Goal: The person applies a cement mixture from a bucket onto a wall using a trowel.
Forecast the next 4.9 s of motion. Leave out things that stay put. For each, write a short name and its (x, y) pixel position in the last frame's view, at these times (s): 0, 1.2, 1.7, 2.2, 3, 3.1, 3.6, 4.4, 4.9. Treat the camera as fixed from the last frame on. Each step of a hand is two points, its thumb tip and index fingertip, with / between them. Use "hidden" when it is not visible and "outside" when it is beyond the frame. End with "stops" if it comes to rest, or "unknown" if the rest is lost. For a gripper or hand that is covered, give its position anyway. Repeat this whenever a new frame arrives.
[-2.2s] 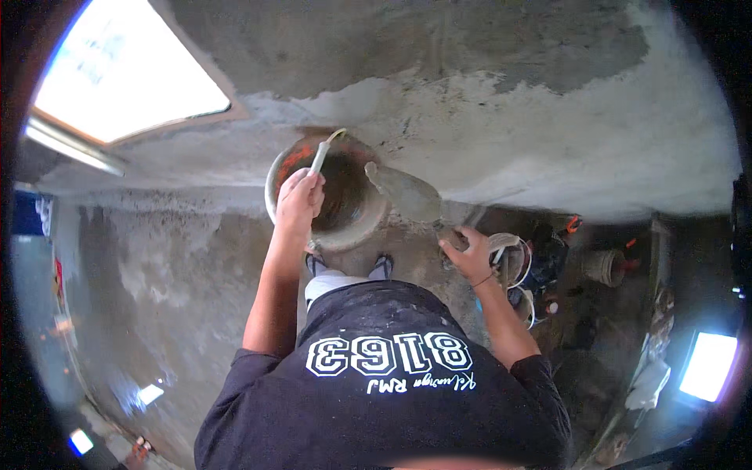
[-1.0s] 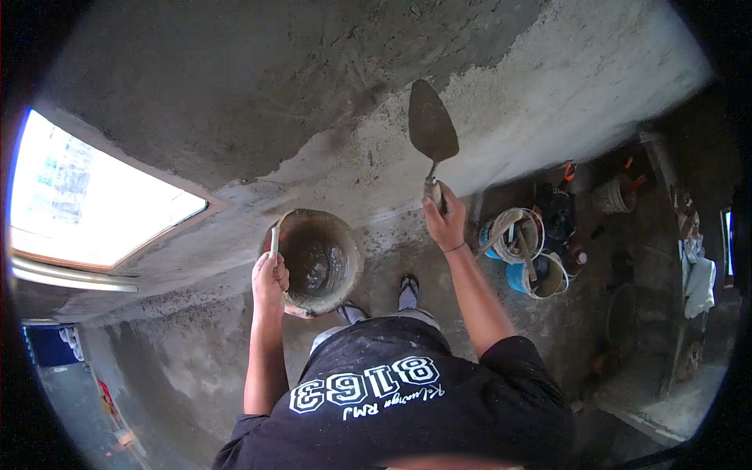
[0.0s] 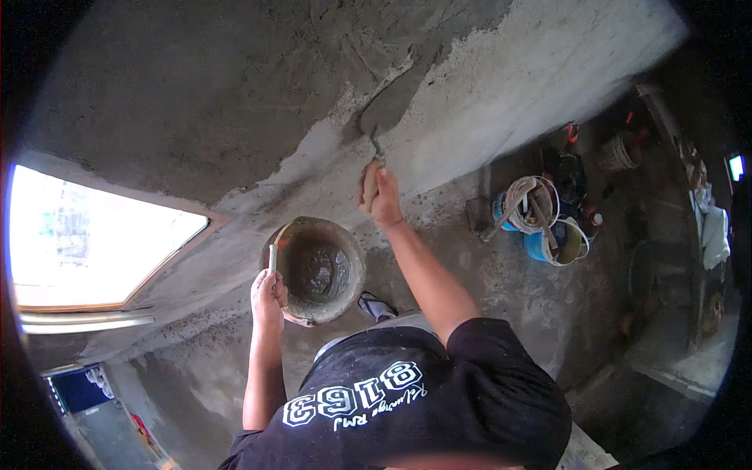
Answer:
pointed trowel: (383, 121) (408, 128) (381, 121) (424, 79) (412, 126) (425, 128) (381, 134) (385, 125) (383, 131)
right hand: (382, 170)/(367, 177) (402, 169)/(386, 180) (378, 163)/(359, 175) (417, 123)/(397, 137) (406, 162)/(388, 174) (414, 165)/(393, 177) (378, 180)/(360, 197) (377, 179)/(354, 201) (378, 187)/(362, 205)

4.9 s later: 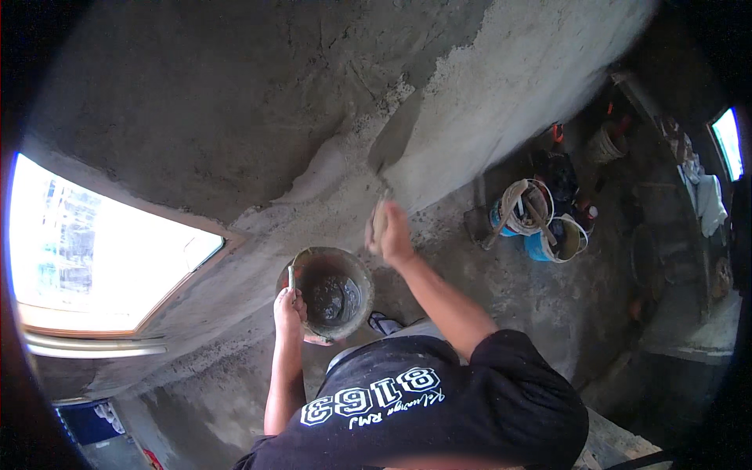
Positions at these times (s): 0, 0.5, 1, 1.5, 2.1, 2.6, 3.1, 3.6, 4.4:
cement bucket with handle: (327, 294) (329, 294) (337, 287) (355, 280) (368, 278) (367, 288) (368, 286) (355, 298) (350, 284)
pointed trowel: (390, 145) (377, 169) (365, 147) (406, 107) (403, 126) (412, 128) (430, 109) (395, 141) (427, 67)
left hand: (291, 288)/(297, 293) (294, 287)/(300, 293) (298, 284)/(305, 291) (311, 282)/(319, 287) (322, 287)/(330, 290) (324, 294)/(333, 297) (322, 294)/(331, 297) (314, 299)/(323, 303) (306, 284)/(315, 289)
right hand: (390, 196)/(376, 215) (384, 212)/(379, 228) (376, 190)/(370, 210) (412, 153)/(401, 174) (415, 172)/(410, 189) (428, 169)/(422, 183) (436, 159)/(428, 175) (416, 184)/(412, 197) (434, 125)/(430, 146)

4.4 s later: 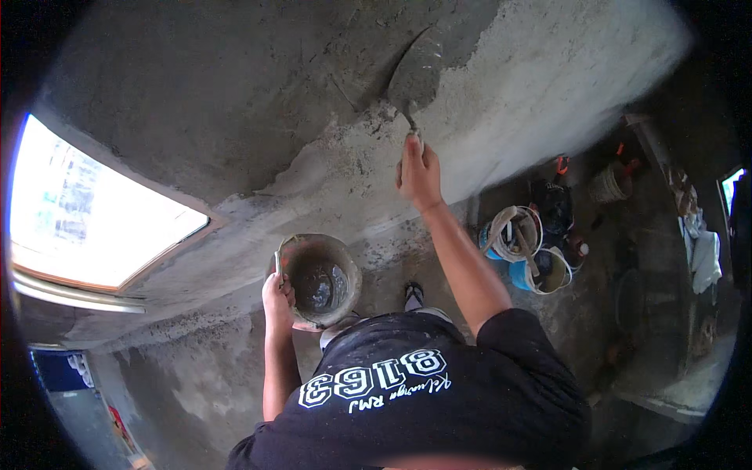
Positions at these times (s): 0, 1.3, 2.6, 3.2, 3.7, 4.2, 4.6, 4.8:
cement bucket with handle: (316, 280) (301, 279) (285, 291) (285, 289) (295, 282) (293, 292) (284, 280) (286, 277)
pointed trowel: (414, 83) (413, 106) (384, 165) (398, 208) (395, 123) (415, 123) (444, 153) (410, 127)
left hand: (276, 273)/(283, 279) (277, 267)/(285, 272) (271, 277)/(276, 284) (266, 271)/(273, 278) (267, 270)/(273, 277) (264, 275)/(270, 281) (258, 268)/(264, 275) (259, 265)/(266, 272)
right hand: (412, 141)/(407, 161) (409, 143)/(395, 160) (382, 187)/(365, 200) (402, 226)/(393, 239) (390, 168)/(385, 176) (400, 179)/(400, 183) (427, 188)/(415, 192) (399, 175)/(402, 179)

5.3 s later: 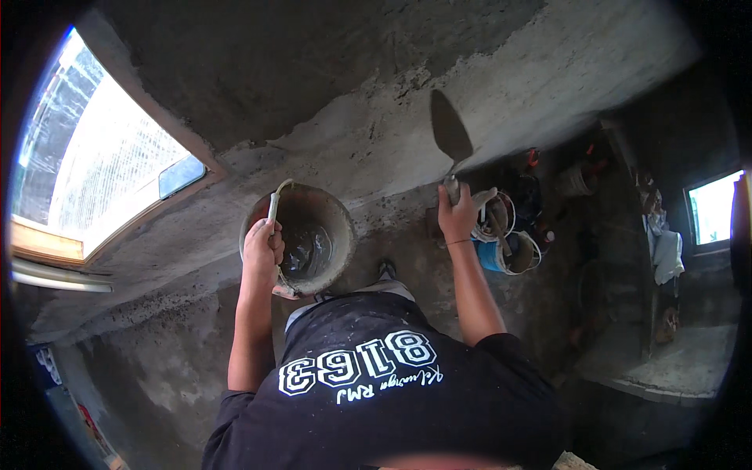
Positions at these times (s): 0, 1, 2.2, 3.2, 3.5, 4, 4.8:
cement bucket with handle: (298, 239) (294, 263) (306, 242) (297, 269) (295, 275) (298, 261) (325, 226)
pointed trowel: (451, 139) (358, 142) (358, 215) (322, 260) (321, 269) (314, 270) (379, 211)
left hand: (270, 219)/(278, 227) (248, 263)/(256, 268) (288, 205)/(298, 213) (299, 212)/(312, 222) (286, 217)/(299, 226) (277, 210)/(290, 218) (297, 200)/(306, 207)
right hand: (444, 186)/(461, 179) (356, 180)/(350, 192) (416, 206)/(406, 193) (343, 243)/(345, 241) (341, 250)/(344, 247) (354, 240)/(348, 238) (423, 237)/(426, 221)

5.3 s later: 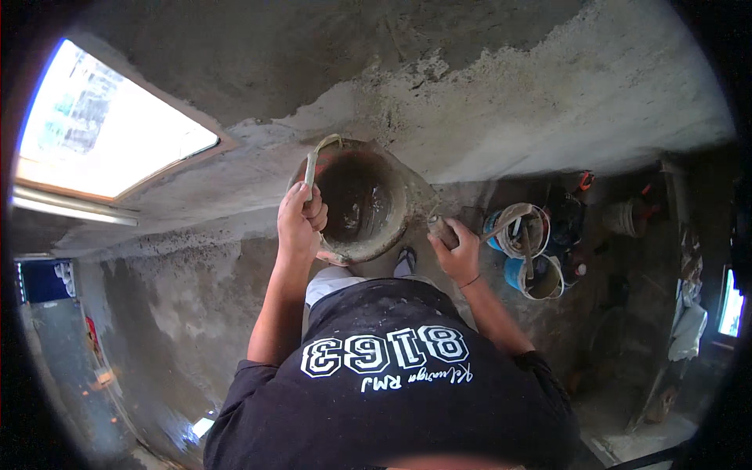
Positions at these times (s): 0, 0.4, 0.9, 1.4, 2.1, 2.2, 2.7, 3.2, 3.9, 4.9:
cement bucket with handle: (349, 201) (337, 191) (314, 192) (310, 194) (300, 196) (301, 195) (298, 201) (294, 201) (297, 208) (300, 209)
pointed trowel: (419, 200) (441, 147) (445, 121) (418, 110) (425, 107) (420, 99) (420, 137) (400, 108) (414, 112) (440, 101)
left hand: (304, 186)/(315, 194) (307, 180)/(317, 188) (300, 174)/(307, 181) (287, 174)/(295, 183) (280, 179)/(283, 190) (280, 181)/(283, 192) (276, 186)/(279, 197) (274, 188)/(276, 199) (277, 193)/(281, 203) (280, 197)/(283, 205)
right hand: (432, 236)/(445, 222) (427, 211)/(437, 201) (419, 183)/(416, 180) (401, 162)/(392, 157) (407, 155)/(392, 146) (404, 147)/(388, 139) (402, 175)/(393, 172) (379, 151)/(375, 156) (392, 153)/(384, 162) (411, 140)/(401, 153)

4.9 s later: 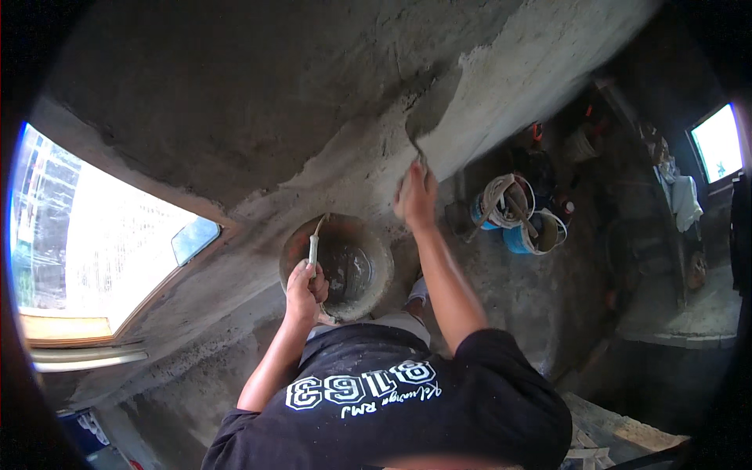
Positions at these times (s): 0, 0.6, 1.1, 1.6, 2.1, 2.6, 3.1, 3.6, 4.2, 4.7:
pointed trowel: (427, 114) (401, 115) (386, 122) (398, 127) (420, 107) (419, 102) (433, 117) (424, 118) (419, 104) (411, 209)
left hand: (311, 265)/(318, 271) (316, 263)/(322, 271) (322, 265)/(329, 272) (325, 264)/(331, 271) (326, 263)/(332, 271) (326, 267)/(332, 273) (319, 270)/(325, 277) (317, 269)/(323, 276) (328, 262)/(334, 270) (328, 250)/(335, 260)
right hand: (414, 159)/(409, 175) (399, 159)/(393, 174) (385, 167)/(381, 182) (400, 170)/(396, 184) (413, 154)/(409, 174) (413, 155)/(406, 166) (421, 163)/(414, 174) (411, 163)/(405, 178) (415, 153)/(406, 163) (448, 243)/(459, 225)

